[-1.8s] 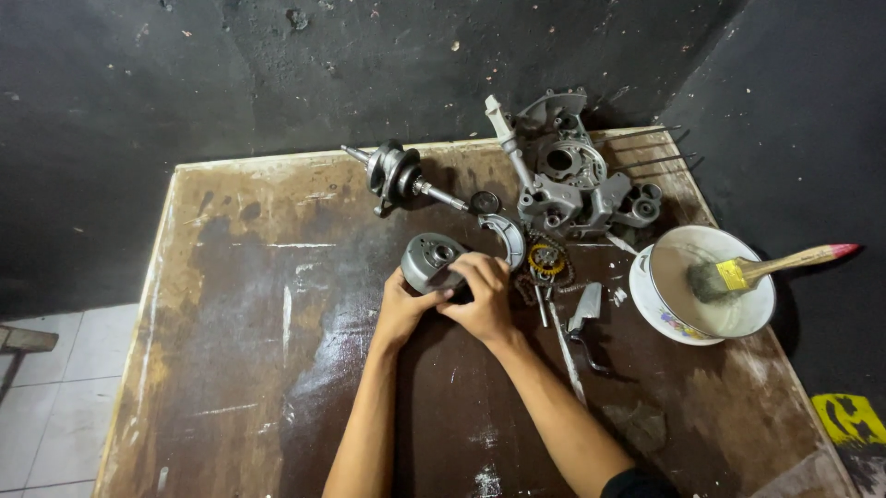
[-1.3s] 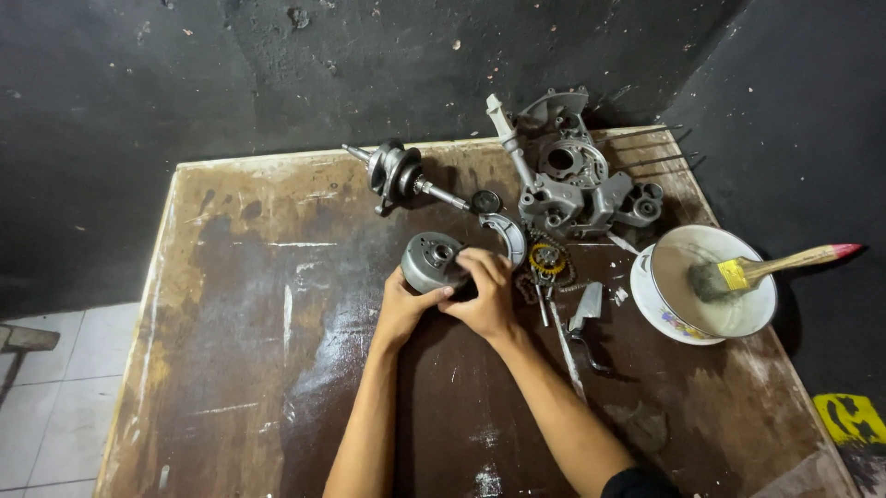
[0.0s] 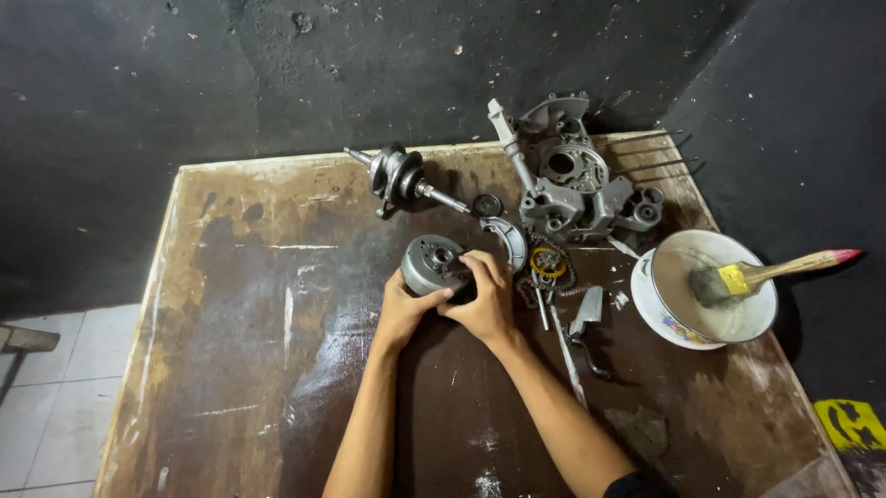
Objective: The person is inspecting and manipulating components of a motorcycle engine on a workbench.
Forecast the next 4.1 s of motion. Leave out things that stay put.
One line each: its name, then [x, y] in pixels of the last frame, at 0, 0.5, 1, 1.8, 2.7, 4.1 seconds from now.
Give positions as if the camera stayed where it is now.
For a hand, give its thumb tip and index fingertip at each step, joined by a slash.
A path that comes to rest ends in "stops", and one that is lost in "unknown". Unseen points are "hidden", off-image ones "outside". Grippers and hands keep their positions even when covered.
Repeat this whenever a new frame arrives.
dark piece of sandpaper: [467, 281] [446, 284] [467, 283] [462, 278] [465, 282] [467, 285]

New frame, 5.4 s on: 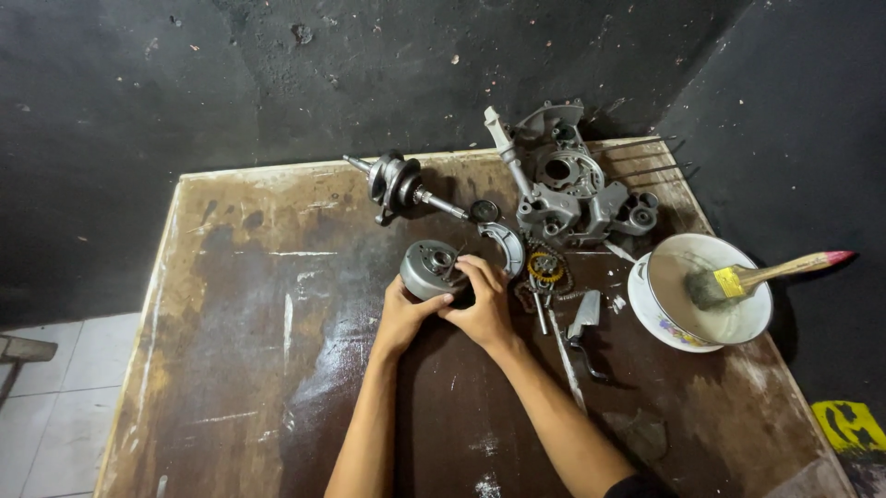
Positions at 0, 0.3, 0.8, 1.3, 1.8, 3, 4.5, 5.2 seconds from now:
dark piece of sandpaper: [462, 288] [461, 287] [459, 287] [462, 286] [449, 279] [459, 275] [458, 266] [455, 281]
left hand: [448, 298]/[435, 270] [449, 299]/[434, 270] [448, 300]/[434, 269] [449, 299]/[436, 268] [452, 298]/[441, 273] [446, 295]/[445, 285] stops
right hand: [442, 300]/[456, 267] [440, 301]/[456, 268] [442, 303]/[457, 269] [440, 302]/[457, 261] [457, 291]/[453, 269] [461, 288]/[457, 265] [456, 277]/[461, 258] [454, 291]/[456, 270]

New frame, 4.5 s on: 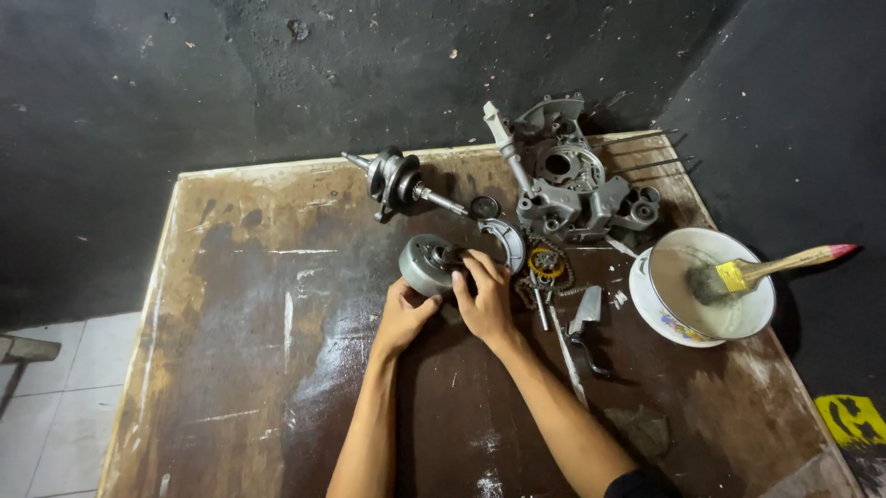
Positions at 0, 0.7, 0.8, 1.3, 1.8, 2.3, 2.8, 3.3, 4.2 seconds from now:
dark piece of sandpaper: [458, 263] [455, 278] [463, 271] [447, 281] [461, 272] [442, 282] [468, 275] [445, 284] [463, 268]
right hand: [456, 274]/[461, 255] [454, 288]/[456, 267] [458, 281]/[460, 261] [447, 295]/[456, 269] [443, 290]/[460, 260] [445, 295]/[453, 271] [449, 288]/[464, 261] [450, 296]/[455, 270] [456, 277]/[465, 256]

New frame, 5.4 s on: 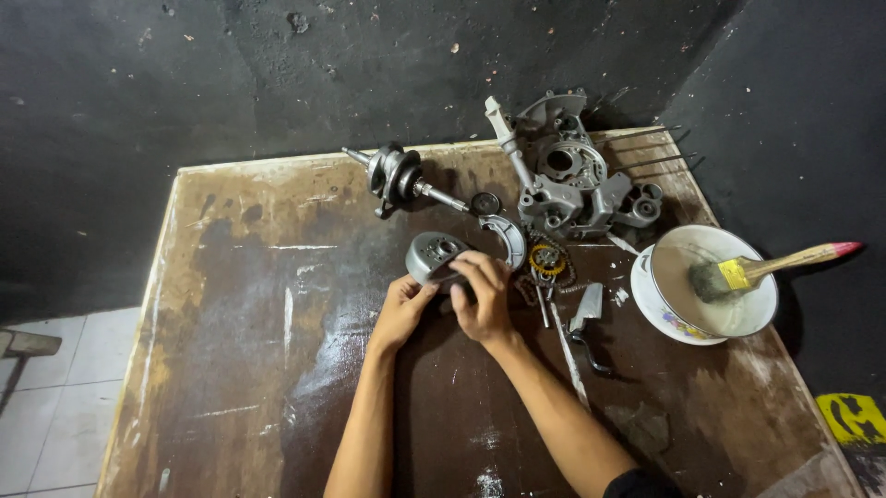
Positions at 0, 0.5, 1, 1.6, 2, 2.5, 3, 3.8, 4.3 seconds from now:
dark piece of sandpaper: [446, 273] [468, 269] [446, 281] [451, 279] [450, 278] [459, 270] [461, 270] [464, 267] [457, 269]

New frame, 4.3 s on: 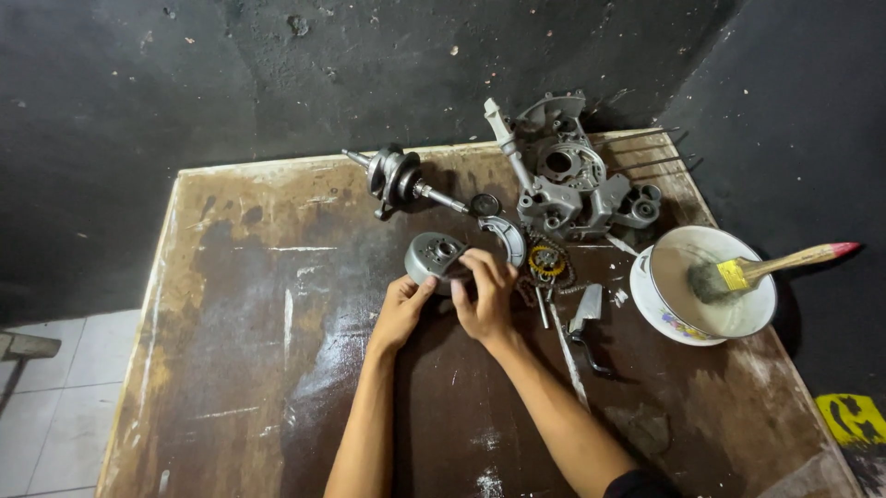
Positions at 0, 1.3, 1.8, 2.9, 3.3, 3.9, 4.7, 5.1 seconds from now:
dark piece of sandpaper: [455, 270] [460, 267] [452, 279] [438, 283] [443, 277] [459, 268] [443, 277] [458, 268]
left hand: [433, 279]/[445, 279] [430, 276]/[443, 279] [432, 278]/[445, 282] [421, 272]/[440, 279] stops

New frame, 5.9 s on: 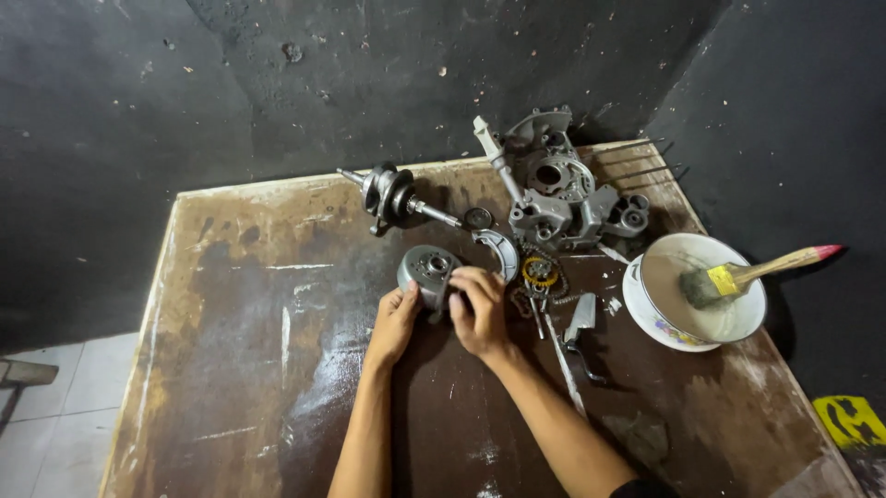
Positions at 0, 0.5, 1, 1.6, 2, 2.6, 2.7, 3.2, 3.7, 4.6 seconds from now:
dark piece of sandpaper: [446, 293] [457, 280] [444, 290] [453, 276] [446, 287] [453, 279] [440, 291] [458, 283] [434, 290] [451, 286]
right hand: [450, 297]/[453, 278] [447, 292]/[455, 271] [445, 298]/[452, 274] [449, 288]/[458, 264] [448, 294]/[452, 272] [450, 289]/[455, 273] [445, 299]/[448, 281] [442, 294]/[456, 271] [434, 306]/[445, 279] [436, 300]/[452, 274]

